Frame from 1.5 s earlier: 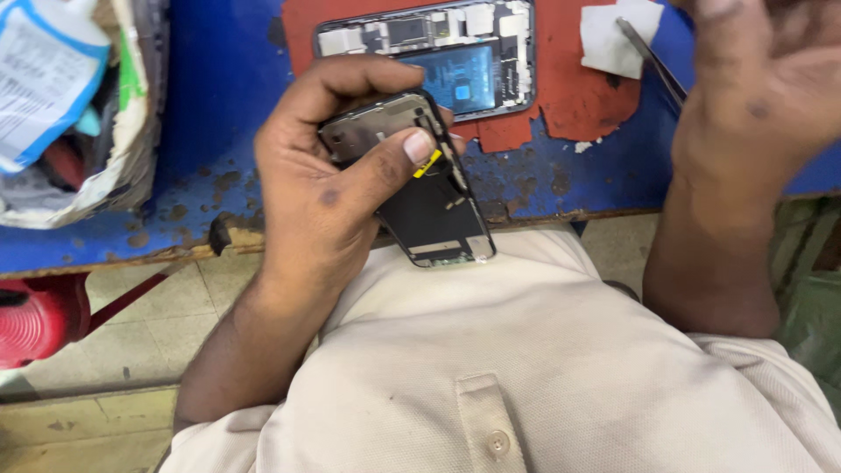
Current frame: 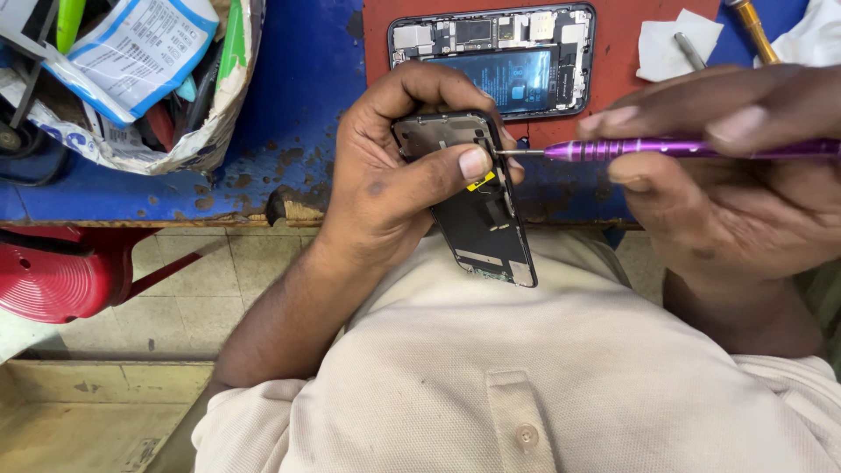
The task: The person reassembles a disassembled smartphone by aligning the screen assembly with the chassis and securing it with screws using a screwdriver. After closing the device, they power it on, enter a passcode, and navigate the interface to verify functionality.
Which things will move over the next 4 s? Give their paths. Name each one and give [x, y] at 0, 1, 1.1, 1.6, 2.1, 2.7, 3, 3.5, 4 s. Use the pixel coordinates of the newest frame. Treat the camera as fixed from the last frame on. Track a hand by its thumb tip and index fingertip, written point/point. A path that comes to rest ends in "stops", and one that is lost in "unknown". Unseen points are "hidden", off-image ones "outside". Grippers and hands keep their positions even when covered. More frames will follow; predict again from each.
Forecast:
black phone screen assembly: [470, 197] [473, 191] [473, 190] [472, 188] [471, 192] [465, 181] [463, 155] [452, 100] [446, 32]
purple precision screwdriver: [670, 150] [676, 119] [679, 118] [678, 109] [678, 113] [774, 30] [771, 20] [815, 9] outside
left hand: [479, 158]/[470, 121] [495, 154]/[486, 117] [498, 151]/[488, 117] [498, 148]/[488, 115] [495, 151]/[485, 112] [479, 138]/[467, 93] [461, 118]/[450, 58] [404, 57]/[390, 41] [362, 41]/outside
right hand: [630, 145]/[717, 100] [657, 119]/[667, 82] [651, 109]/[670, 78] [642, 112]/[661, 90] [652, 111]/[704, 77] [773, 54]/[793, 27] [762, 52]/[779, 24] [800, 39]/[805, 15] outside

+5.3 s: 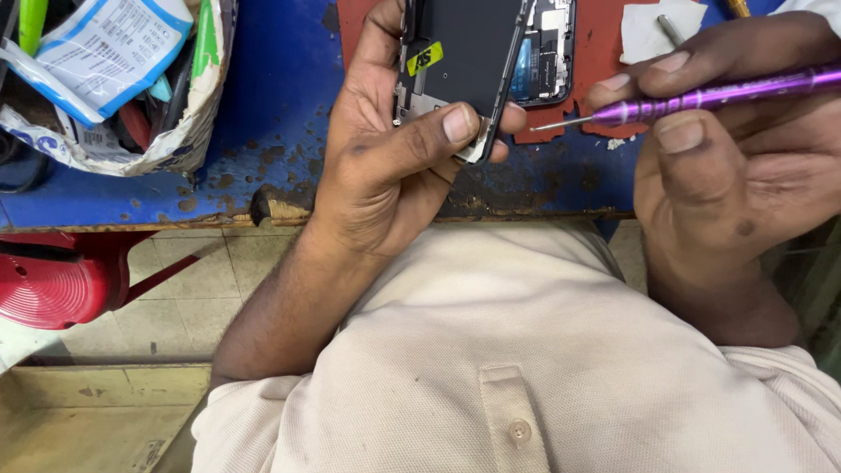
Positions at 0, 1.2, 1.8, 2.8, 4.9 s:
black phone screen assembly: [460, 53] [456, 58] [432, 57] [423, 62] [416, 39]
purple precision screwdriver: [703, 100] [661, 118] [638, 113] [631, 109] outside
left hand: [465, 115]/[433, 18] [471, 115]/[419, 19] [465, 108]/[396, 25] [466, 106]/[385, 31] [437, 103]/[359, 13]
right hand: [683, 103]/[677, 82] [616, 108]/[633, 89] [618, 114]/[677, 76] [616, 117]/[682, 78] outside/[839, 16]

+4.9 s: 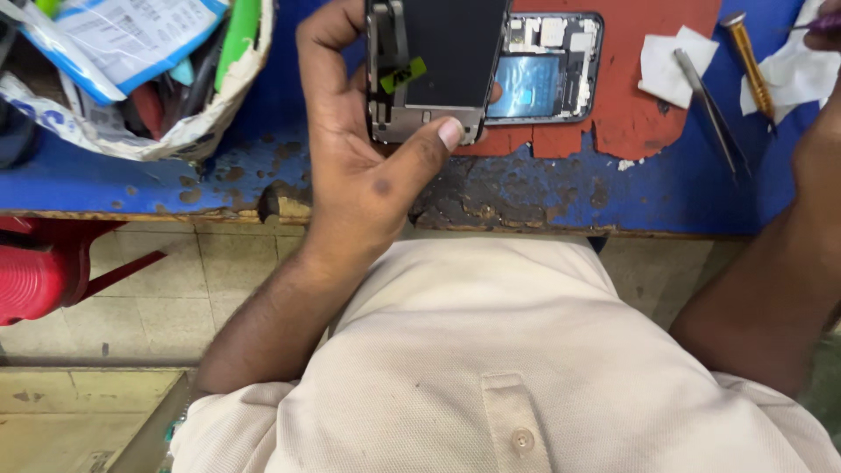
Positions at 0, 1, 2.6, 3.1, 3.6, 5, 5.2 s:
black phone screen assembly: [436, 53] [434, 32] hidden outside outside outside outside
purple precision screwdriver: [824, 25] hidden hidden outside stops
left hand: [452, 114]/[382, 24] [434, 126]/[376, 29] unknown
right hand: outside/[818, 51] outside/[815, 12] [721, 43]/outside [595, 64]/[552, 22] [572, 62]/[545, 35] [542, 80]/[526, 28] [550, 90]/[525, 39]

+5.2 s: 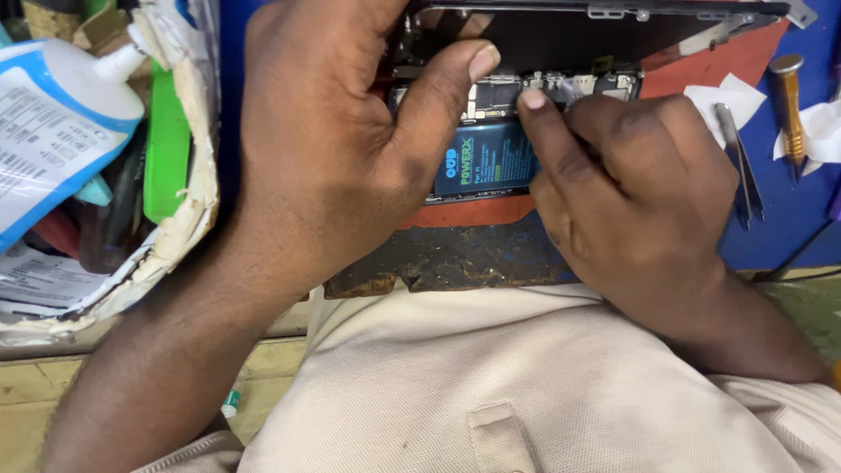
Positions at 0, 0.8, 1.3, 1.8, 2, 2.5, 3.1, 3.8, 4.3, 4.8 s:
black phone screen assembly: [585, 33] [580, 27] [575, 34] [565, 44] [568, 38] [561, 43] [557, 36] [559, 45] [572, 44] [562, 45]
left hand: [458, 61]/[458, 36] [447, 71]/outside [440, 85]/[450, 8] [435, 74]/[435, 49] [434, 73]/[436, 50] [427, 91]/[439, 35] [423, 91]/[431, 44] [424, 87]/[431, 54] [427, 85]/[431, 64] [431, 83]/[430, 70]
right hand: [550, 146]/[528, 98] [558, 146]/[523, 100] [552, 144]/[520, 103] [545, 151]/[519, 108] [555, 155]/[520, 113] [567, 140]/[523, 111] [574, 133]/[539, 107] [565, 144]/[521, 112] [550, 149]/[518, 110] [543, 154]/[520, 111]

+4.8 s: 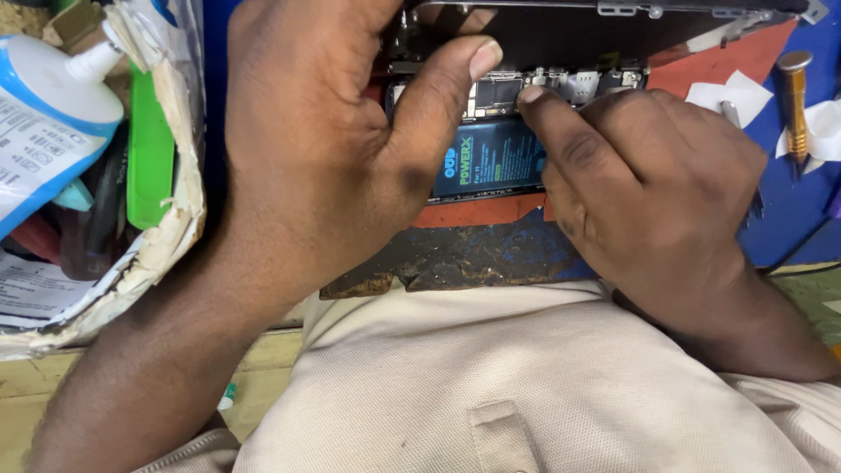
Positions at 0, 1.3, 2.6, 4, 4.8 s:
black phone screen assembly: [591, 30] [580, 37] [586, 39] [591, 33] [569, 45]
right hand: [555, 147]/[534, 102] [566, 147]/[526, 117] [568, 143]/[548, 111] [566, 152]/[539, 104] [576, 173]/[544, 133]

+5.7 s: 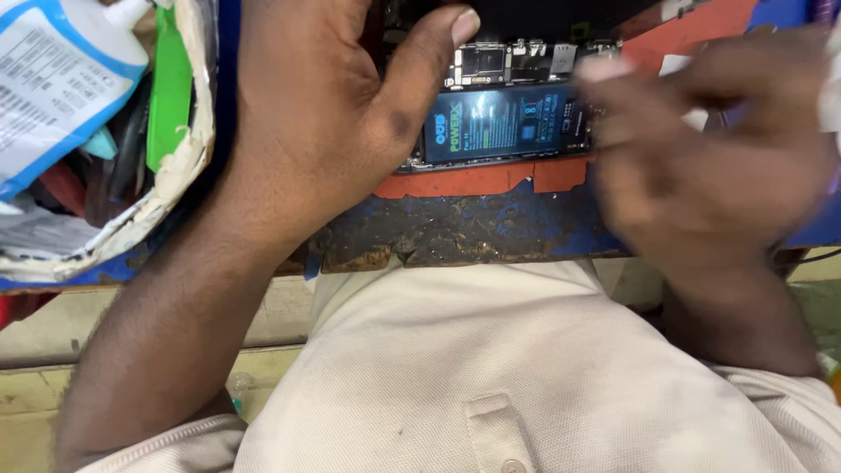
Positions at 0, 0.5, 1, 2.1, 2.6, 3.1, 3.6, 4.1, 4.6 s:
black phone screen assembly: [552, 13] [553, 15] [513, 71] [512, 77] [556, 66] outside outside outside outside
phone chassis with blue battery: [506, 102] [506, 102] [506, 102] [512, 83] [559, 71] outside outside outside outside
left hand: [446, 24]/[446, 19] [455, 58]/[446, 22] [450, 156]/[465, 30] [445, 149]/[489, 71] [483, 132]/[562, 45] outside unknown
right hand: [626, 115]/[598, 74] [649, 85]/[683, 29] [577, 147]/[601, 86] [505, 153]/outside [524, 128]/outside outside outside outside outside

